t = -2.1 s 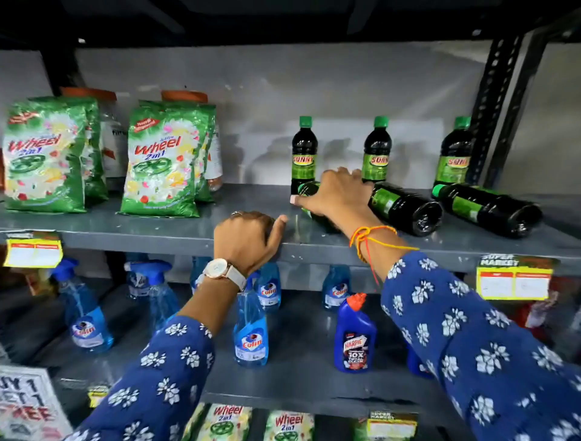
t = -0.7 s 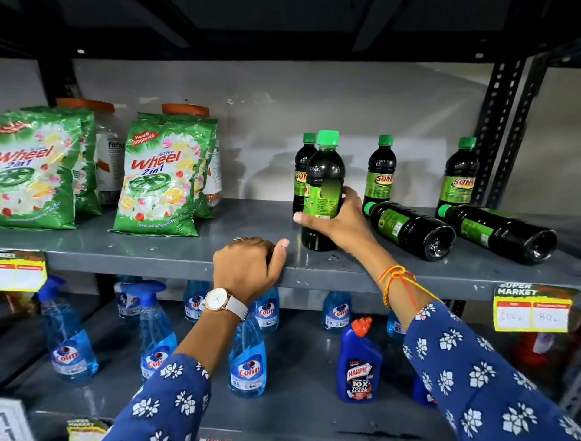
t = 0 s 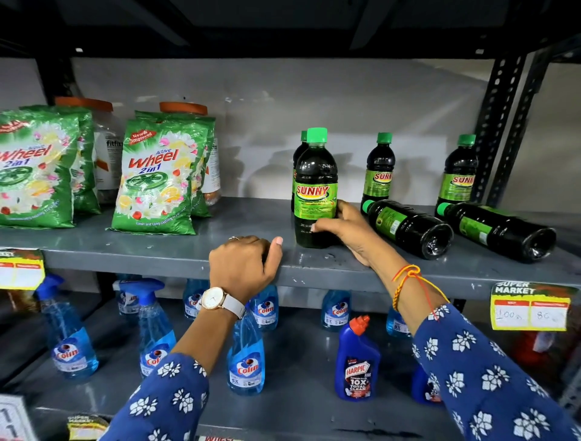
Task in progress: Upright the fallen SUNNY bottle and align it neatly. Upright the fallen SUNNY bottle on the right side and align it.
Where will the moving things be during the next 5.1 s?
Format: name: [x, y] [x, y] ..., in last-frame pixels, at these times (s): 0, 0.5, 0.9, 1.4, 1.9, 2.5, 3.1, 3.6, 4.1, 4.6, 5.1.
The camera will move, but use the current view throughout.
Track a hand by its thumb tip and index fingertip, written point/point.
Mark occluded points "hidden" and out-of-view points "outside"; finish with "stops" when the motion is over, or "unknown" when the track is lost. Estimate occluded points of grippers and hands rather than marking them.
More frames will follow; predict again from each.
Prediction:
dark SUNNY bottle with green cap: [408, 228] [408, 228] [408, 228] [408, 228] [408, 229] [427, 193] [429, 194] [424, 195] [429, 199] [443, 205] [434, 203]
left hand: [277, 237]/[258, 268] [271, 236]/[257, 267] [269, 235]/[258, 264] [404, 245]/[398, 242] [398, 243]/[380, 271] [398, 241]/[383, 272] [395, 243]/[382, 273] [400, 243]/[383, 273] [398, 245]/[383, 273] [396, 244]/[383, 277] [528, 253]/[514, 263]
right hand: [308, 230]/[313, 210] [301, 236]/[312, 218] [301, 244]/[312, 222] [407, 187]/[428, 175] [377, 228]/[402, 210] [404, 204]/[416, 196] [411, 219]/[428, 205] [404, 222]/[426, 202] [417, 228]/[425, 214] [432, 236]/[437, 222] [493, 218]/[500, 204]

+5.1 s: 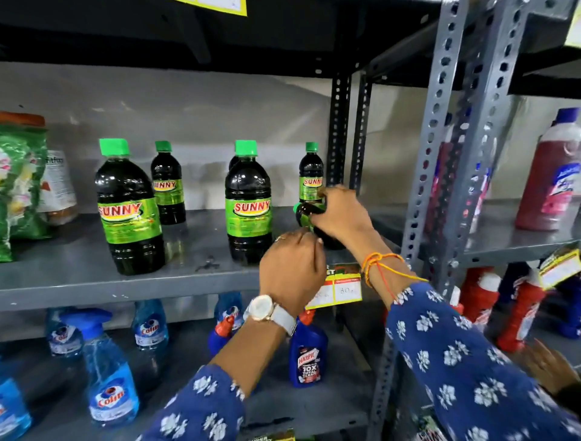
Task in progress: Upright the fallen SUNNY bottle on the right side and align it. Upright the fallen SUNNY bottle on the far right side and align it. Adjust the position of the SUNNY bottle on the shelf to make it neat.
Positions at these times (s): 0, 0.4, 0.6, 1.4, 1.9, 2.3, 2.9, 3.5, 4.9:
dark SUNNY bottle with green cap: [320, 224] [318, 220] [322, 217] [329, 195] [323, 195] [323, 195] [327, 198] [336, 202] [333, 202]
left hand: [315, 241]/[310, 251] [316, 238]/[301, 265] [315, 241]/[304, 269] [314, 244]/[306, 268] [317, 242]/[306, 266] [315, 242]/[304, 268] [314, 242]/[302, 270] [313, 241]/[303, 268] [167, 248]/[114, 237]
right hand: [306, 213]/[316, 201] [314, 227]/[327, 210] [312, 219]/[331, 211] [310, 215]/[338, 202] [314, 219]/[335, 205] [318, 220]/[334, 202] [321, 227]/[327, 213] [330, 230]/[336, 217] [226, 248]/[263, 221]

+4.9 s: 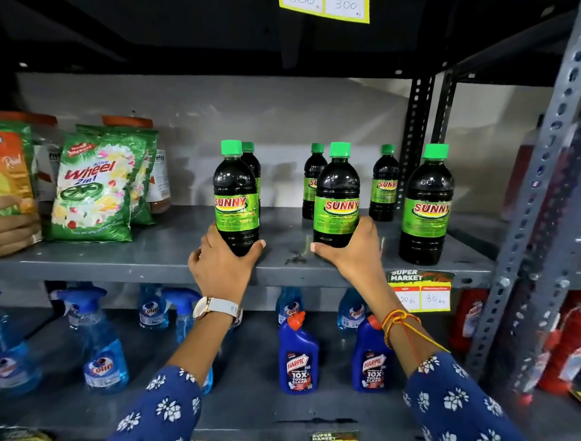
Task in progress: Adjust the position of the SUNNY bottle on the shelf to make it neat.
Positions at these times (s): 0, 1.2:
left hand: [260, 240]/[217, 227] [370, 241]/[303, 211]
right hand: [313, 245]/[347, 222] [404, 251]/[450, 222]

